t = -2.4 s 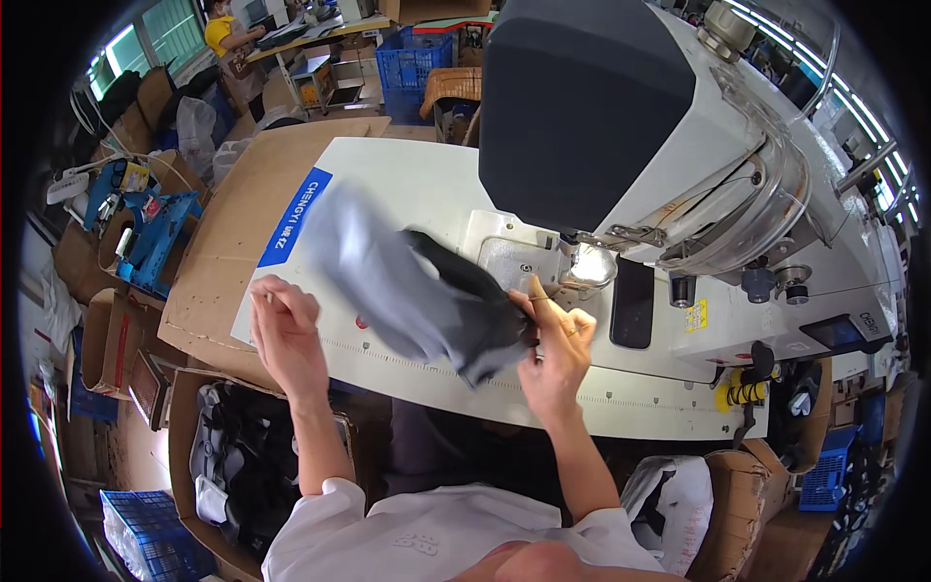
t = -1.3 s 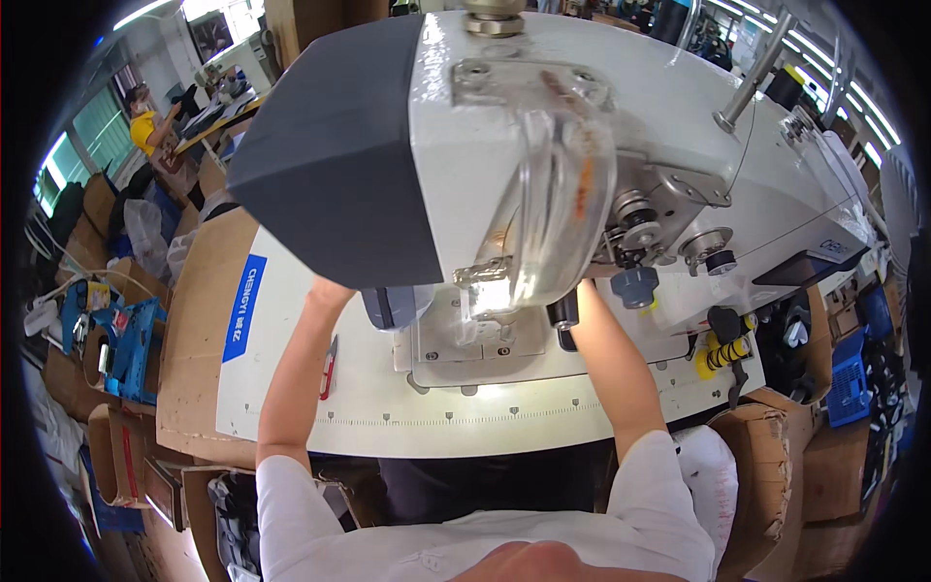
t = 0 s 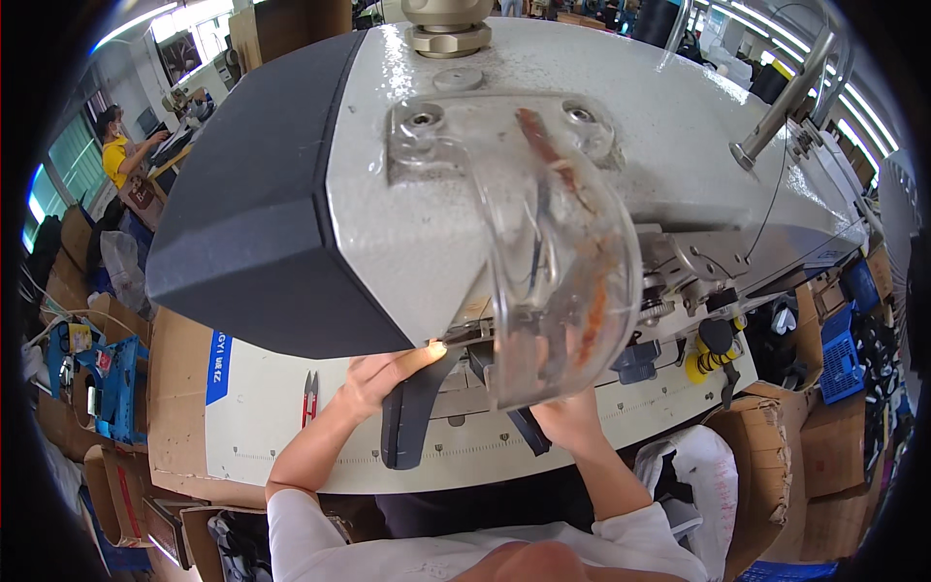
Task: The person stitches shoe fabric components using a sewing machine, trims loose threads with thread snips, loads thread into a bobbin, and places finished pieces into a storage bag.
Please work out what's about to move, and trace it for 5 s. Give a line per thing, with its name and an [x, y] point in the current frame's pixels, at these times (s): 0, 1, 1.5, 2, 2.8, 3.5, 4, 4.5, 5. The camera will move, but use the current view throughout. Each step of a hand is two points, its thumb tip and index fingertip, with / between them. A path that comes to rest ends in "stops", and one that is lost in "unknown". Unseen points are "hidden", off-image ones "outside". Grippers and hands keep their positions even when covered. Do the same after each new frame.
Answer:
dark gray shoe upper with light lining: [422, 393] [427, 406] [422, 400] [423, 399] [415, 407] [434, 415] [463, 411] [441, 407] [445, 415]
left hand: [418, 369]/[429, 347] [427, 373]/[443, 345] [412, 371]/[428, 339] [414, 376]/[433, 339] [414, 371]/[423, 343] [424, 385]/[432, 352] [431, 384]/[446, 354] [438, 405]/[446, 375] [429, 397]/[447, 367]
right hand: [520, 365]/[523, 355] [506, 380]/[510, 374] [496, 380]/[496, 379] [501, 371]/[508, 344] [481, 367]/[516, 324] [489, 377]/[515, 330] [488, 372]/[503, 365] [482, 371]/[500, 345] [486, 374]/[510, 336]

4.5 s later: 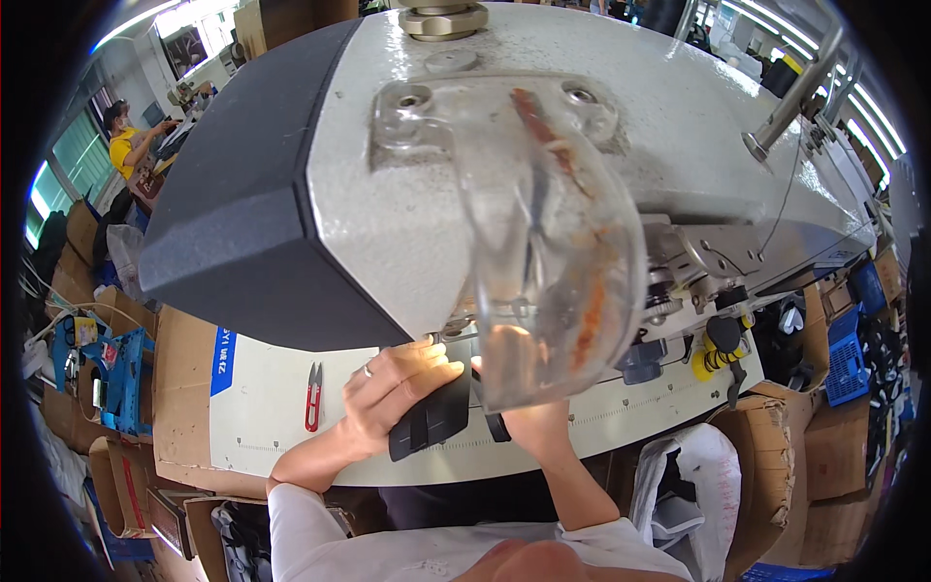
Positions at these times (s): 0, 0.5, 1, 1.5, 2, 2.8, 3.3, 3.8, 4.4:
dark gray shoe upper with light lining: [444, 400] [448, 408] [464, 395] [463, 383] [463, 374] [462, 359] [470, 360] [460, 356] [445, 337]
left hand: [441, 398]/[449, 368] [433, 390]/[451, 361] [438, 388]/[458, 367] [427, 378]/[447, 357] [424, 379]/[448, 356] [418, 370]/[451, 345] [421, 364]/[450, 354] [422, 359]/[447, 344] [422, 338]/[438, 328]
right hand: [486, 365]/[505, 339] [491, 368]/[515, 330] [477, 377]/[488, 363] [485, 364]/[485, 362] [489, 362]/[487, 357] [493, 366]/[495, 353] [491, 370]/[490, 353] [494, 361]/[490, 340] [499, 348]/[497, 328]

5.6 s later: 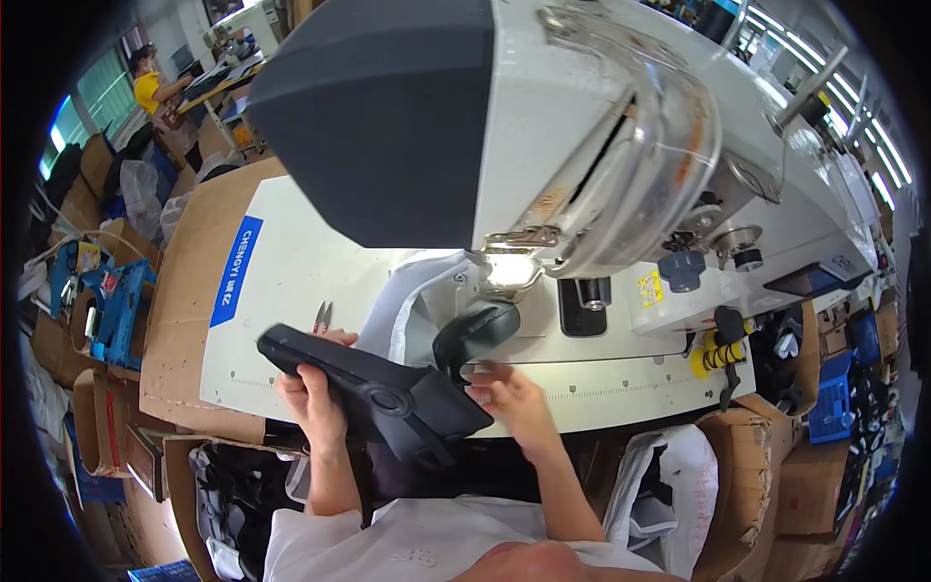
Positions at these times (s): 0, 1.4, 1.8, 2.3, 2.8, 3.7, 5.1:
dark gray shoe upper with light lining: [400, 386] [462, 377] [456, 367] [453, 370] [454, 372] [479, 339] [480, 325]
left hand: [308, 365]/[345, 352] [423, 329]/[440, 343] [441, 309]/[449, 321] [449, 302]/[449, 318] [448, 298]/[449, 314] [430, 448]/[501, 409] [467, 398]/[489, 361]
right hand: [492, 381]/[491, 364] [516, 320]/[543, 300] [515, 318]/[520, 315] [523, 336]/[519, 322] [521, 336]/[514, 323] [530, 351]/[518, 334] [538, 332]/[519, 315]

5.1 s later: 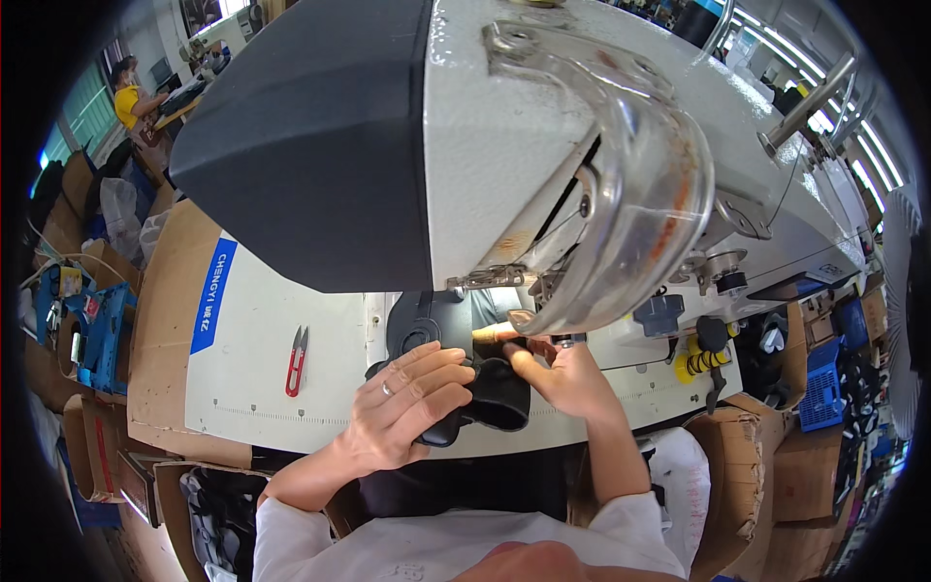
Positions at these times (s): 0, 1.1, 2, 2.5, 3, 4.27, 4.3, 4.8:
dark gray shoe upper with light lining: [454, 349] [468, 360] [474, 347] [472, 349] stops
left hand: [444, 425]/[464, 389] [429, 399]/[455, 373] [413, 376]/[455, 342] [412, 368]/[454, 334] [452, 341]/[452, 323] [438, 352]/[452, 333] [436, 352]/[451, 332] [430, 347]/[454, 326]
right hand: [515, 352]/[494, 336] [526, 343]/[503, 337] [539, 312]/[542, 316] [541, 308]/[543, 312] [505, 334]/[509, 314] [502, 328]/[517, 321] [502, 328]/[517, 320] [524, 327]/[526, 321]

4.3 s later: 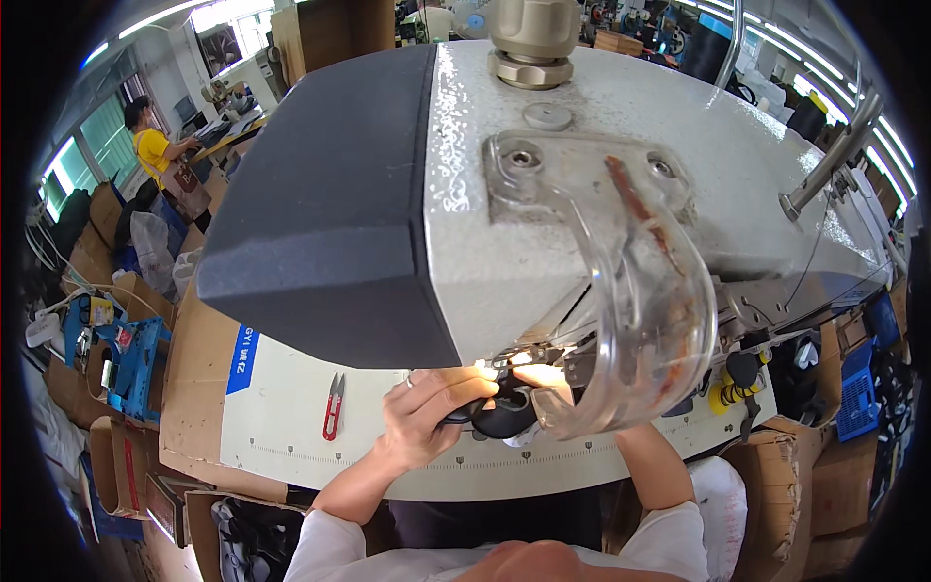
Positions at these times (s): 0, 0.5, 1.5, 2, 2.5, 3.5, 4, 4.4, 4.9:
dark gray shoe upper with light lining: [498, 407] [500, 404] [440, 461] [443, 461] [473, 367] [474, 382] [486, 380] [486, 378] [341, 360]
left hand: [469, 402]/[483, 385] [464, 399]/[485, 380] [373, 415]/[397, 406] [389, 429]/[388, 406] [453, 353]/[455, 343] [460, 395]/[460, 401] [467, 389]/[469, 394] [458, 392]/[472, 382] [297, 356]/[279, 328]
right hand: [533, 378]/[548, 370] [555, 375]/[556, 369] [471, 456]/[468, 413] [514, 442]/[498, 411] unknown

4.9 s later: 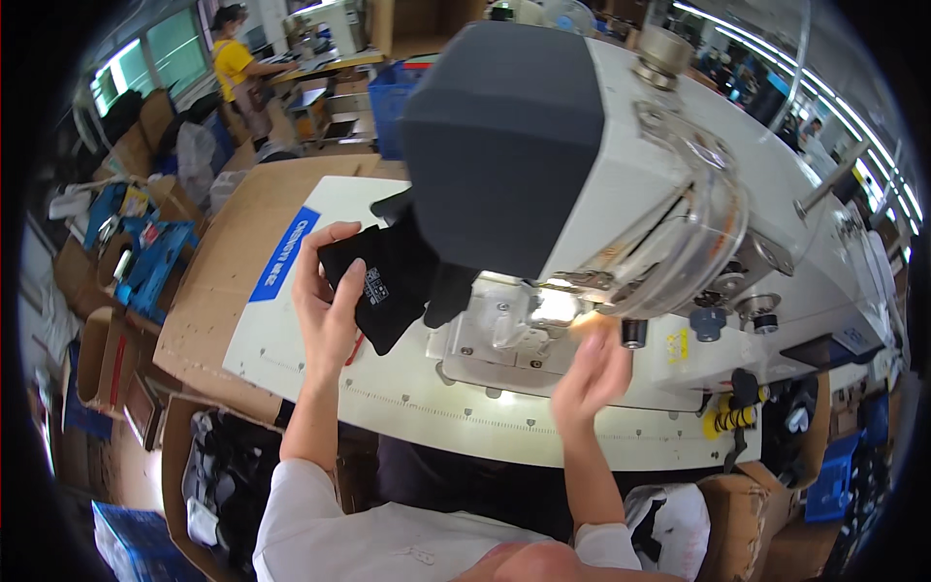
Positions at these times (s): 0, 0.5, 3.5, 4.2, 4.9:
dark gray shoe upper with light lining: [400, 276] [401, 379] [485, 383] [314, 267] [312, 274]
left hand: [359, 262]/[350, 232] [313, 331]/[322, 320] [511, 267]/[516, 255] [280, 306]/[281, 305] [367, 370]/[361, 357]
right hand: [571, 332]/[575, 330] [415, 396]/[420, 365] [536, 341]/[534, 351] [598, 328]/[622, 299] [600, 333]/[578, 310]

